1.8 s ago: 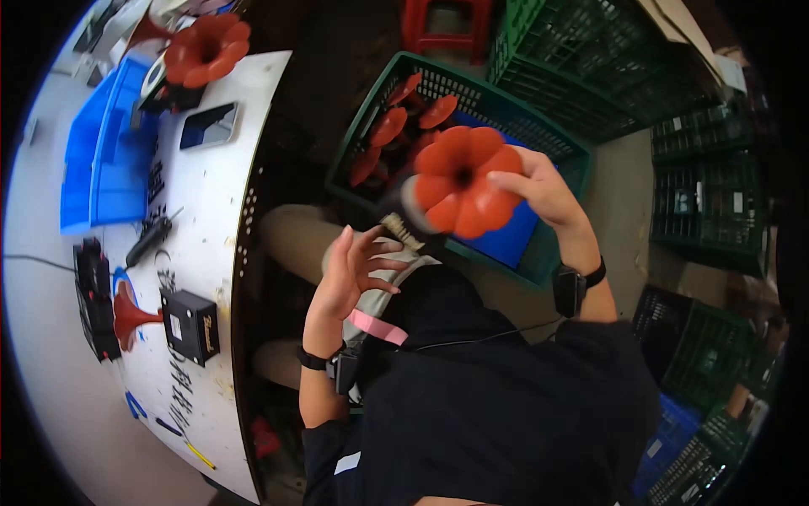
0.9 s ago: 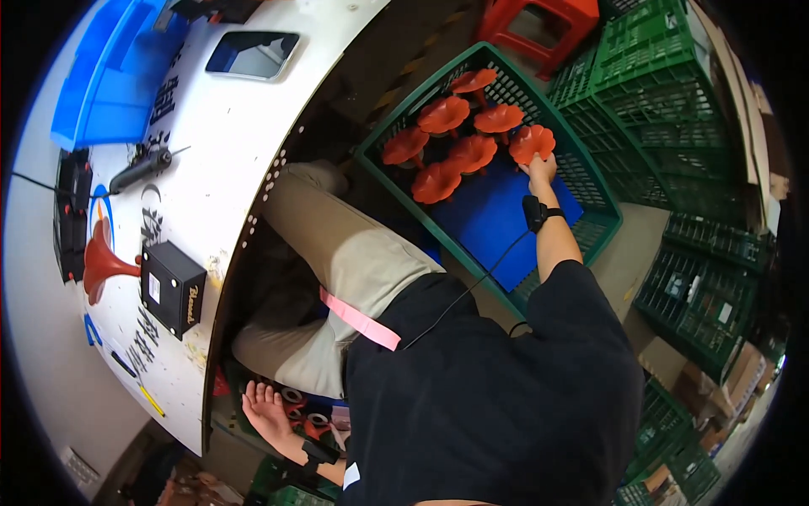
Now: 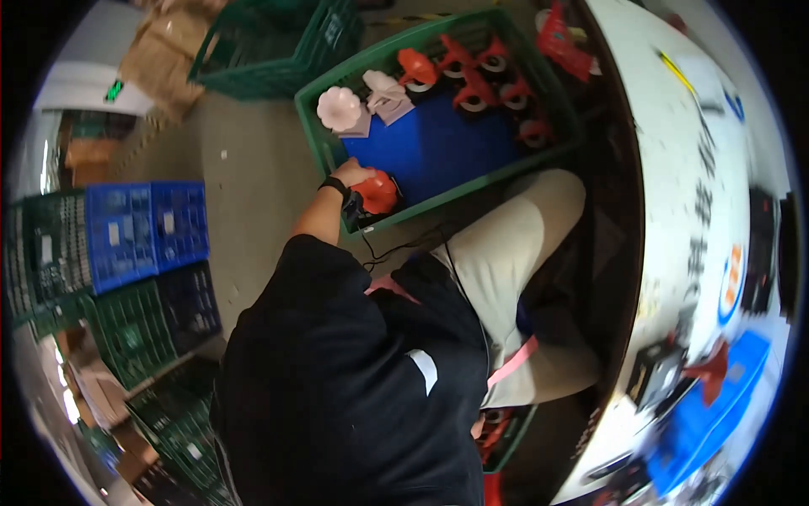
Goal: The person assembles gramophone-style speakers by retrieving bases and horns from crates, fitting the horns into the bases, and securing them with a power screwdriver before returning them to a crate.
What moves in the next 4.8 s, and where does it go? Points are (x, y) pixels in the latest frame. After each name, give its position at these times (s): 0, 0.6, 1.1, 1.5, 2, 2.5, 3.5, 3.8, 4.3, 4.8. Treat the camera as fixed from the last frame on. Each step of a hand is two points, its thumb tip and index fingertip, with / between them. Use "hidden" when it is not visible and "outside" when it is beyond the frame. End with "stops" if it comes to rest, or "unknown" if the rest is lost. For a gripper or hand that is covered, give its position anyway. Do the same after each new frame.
gramophone speaker with red horn: (375, 195) (376, 130) (674, 336) (707, 306) (700, 295) (700, 284) (695, 287) (692, 285) (677, 280) (701, 293)
left hand: (375, 168)/(365, 164) (350, 116)/(358, 108) (771, 199)/(764, 216) (700, 263)/(710, 245) (685, 259)/(695, 258) (677, 252)/(685, 254) (677, 257)/(682, 254) (678, 249)/(687, 250) (673, 254)/(679, 252) (656, 278)/(661, 274)
right hand: (489, 414)/(487, 411) (508, 320)/(540, 266) (618, 280)/(667, 240) (706, 294)/(687, 281) (679, 318)/(687, 308) (673, 324)/(681, 311) (682, 321)/(684, 317) (685, 299)/(690, 299) (677, 295)/(689, 294) (656, 333)/(663, 329)

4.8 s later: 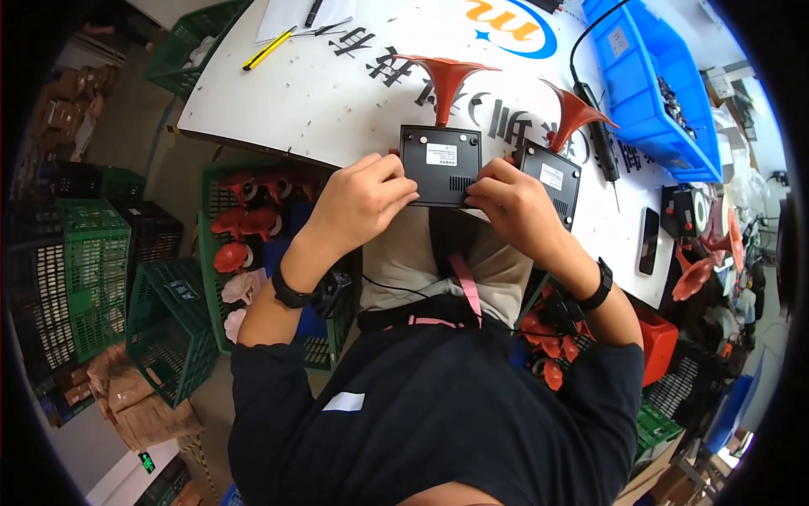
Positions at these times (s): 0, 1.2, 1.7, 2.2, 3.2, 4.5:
left hand: (409, 195)/(406, 190) (401, 194)/(404, 191) (412, 173)/(405, 156) (495, 200)/(495, 188) (501, 202)/(515, 196) (531, 169)/(529, 156)
right hand: (475, 198)/(473, 190) (477, 201)/(477, 194) (458, 176)/(465, 159) (561, 216)/(567, 208) (563, 227)/(567, 219) (571, 174)/(580, 173)

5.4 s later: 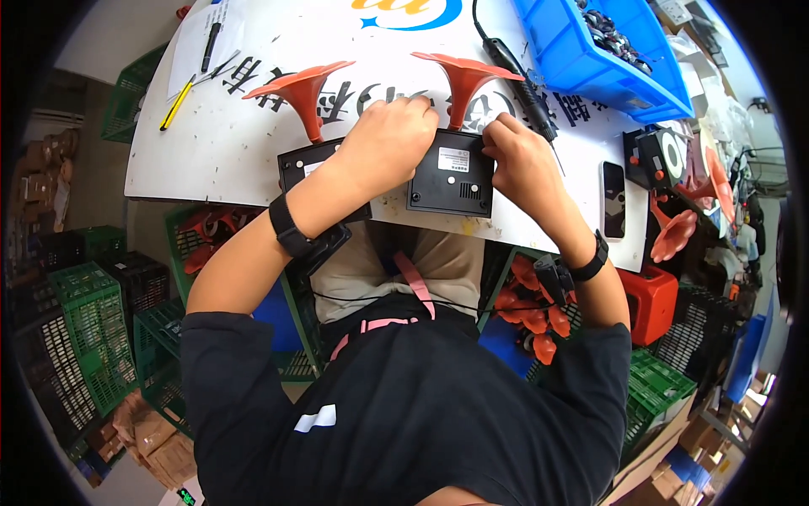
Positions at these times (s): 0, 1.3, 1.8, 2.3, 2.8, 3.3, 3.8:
gramophone speaker with red horn: (455, 142) (455, 143) (462, 136) (455, 121) stops
black power screwdriver: (521, 89) (521, 89) (514, 72) (610, 85) (546, 52) (543, 53) (532, 54)
black square base cover: (451, 173) (450, 174) (460, 170) (456, 154) (457, 157) (457, 159) (463, 155)
left hand: (411, 138)/(422, 131) (439, 147)/(446, 125) (437, 201)/(469, 132) (457, 195)/(469, 123) (462, 198)/(472, 123) (461, 199)/(471, 123) (476, 193)/(477, 112)
right hand: (492, 146)/(494, 144) (484, 150)/(505, 137) (513, 95)/(534, 84) (599, 76)/(618, 43) (537, 55)/(565, 23) (540, 50)/(568, 22) (518, 53)/(541, 40)

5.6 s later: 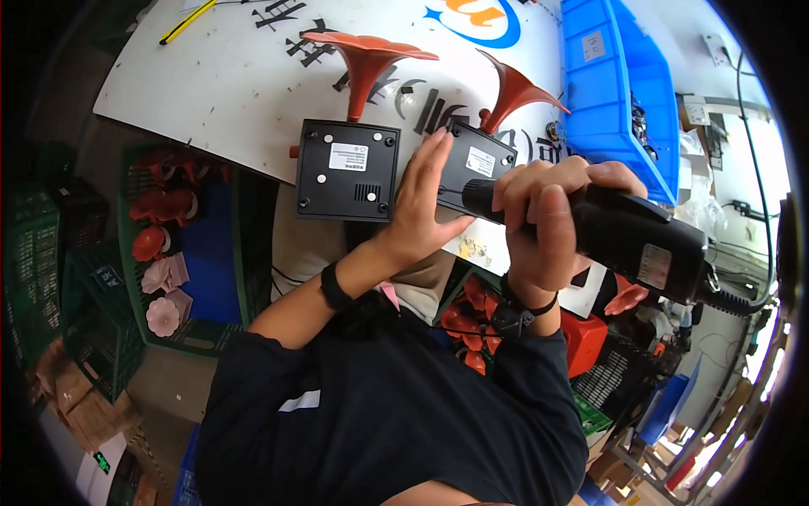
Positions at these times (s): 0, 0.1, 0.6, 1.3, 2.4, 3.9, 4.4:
gramophone speaker with red horn: (485, 142) (480, 139) (476, 136) (470, 138) (442, 141) stops
black power screwdriver: (592, 225) (577, 217) (552, 205) (609, 147) (579, 138) (483, 226) (470, 238)
black square base cover: (477, 170) (475, 168) (477, 167) (475, 170) (472, 175) (359, 166) (358, 167)
left hand: (466, 216)/(451, 136) (466, 215)/(455, 137) (468, 215)/(456, 137) (469, 213)/(446, 131) (457, 265)/(471, 209) (344, 211)/(314, 106) (348, 211)/(313, 106)
right hand: (564, 201)/(622, 165) (534, 188)/(587, 146) (497, 170)/(544, 140) (574, 98)/(621, 80) (537, 88)/(595, 52) (443, 204)/(491, 145) (434, 212)/(485, 165)

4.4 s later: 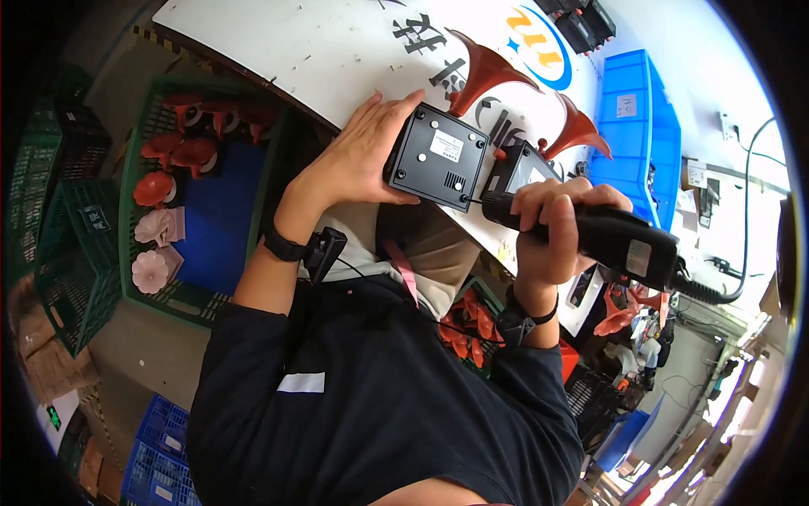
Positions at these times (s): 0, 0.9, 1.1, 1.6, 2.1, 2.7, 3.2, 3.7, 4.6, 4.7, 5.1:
gramophone speaker with red horn: (541, 157) (541, 157) (541, 157) (541, 157) (541, 157) (541, 157) (541, 157) (571, 193) (570, 195) (581, 204) (577, 197)
black power screwdriver: (584, 230) (523, 171) (534, 175) (558, 86) (540, 69) (645, 220) (562, 184) (571, 196) stops
black square base cover: (440, 158) (436, 150) (441, 153) (446, 156) (443, 156) (439, 156) (551, 201) (519, 190) (579, 146) (489, 40) (324, 47)
small round speaker driver: hidden hidden hidden hidden hidden hidden hidden hidden (498, 188) (498, 188) (514, 192)
right hand: (562, 208)/(602, 186) (455, 139)/(498, 115) (485, 137)/(527, 110) (521, 43)/(547, 29) (484, 37)/(514, 23) (651, 189)/(659, 184) (554, 189)/(576, 176) (500, 223)/(554, 176) (497, 222)/(547, 181) (503, 226)/(554, 188) (498, 197)/(511, 185)

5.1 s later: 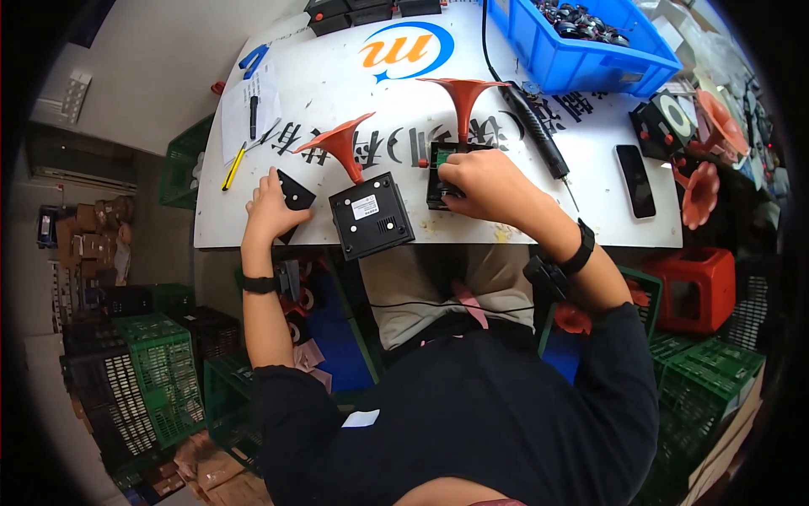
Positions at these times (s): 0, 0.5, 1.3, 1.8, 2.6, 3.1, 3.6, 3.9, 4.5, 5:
gramophone speaker with red horn: (461, 149) (456, 146) (504, 178) (494, 230) (494, 270) (472, 254) (435, 236) (458, 209) (485, 150) (485, 150)
small round speaker driver: (460, 183) (476, 172) (540, 167) hidden hidden outside hidden hidden hidden hidden
left hand: (310, 216)/(270, 171) (448, 229)/(422, 142) (463, 252)/(487, 166) (459, 311)/(496, 223) (463, 377)/(499, 272) (450, 347)/(454, 246) (450, 318)/(428, 233) (468, 283)/(452, 202) (398, 256)/(399, 173) (381, 263)/(396, 181)
right hand: (453, 199)/(454, 180) (475, 188)/(475, 174) (566, 165)/(530, 153) (501, 298)/(493, 264) (507, 332)/(540, 312) outside (553, 213)/(525, 131) (494, 278)/(469, 204) (434, 263)/(418, 172) (402, 252)/(393, 185)

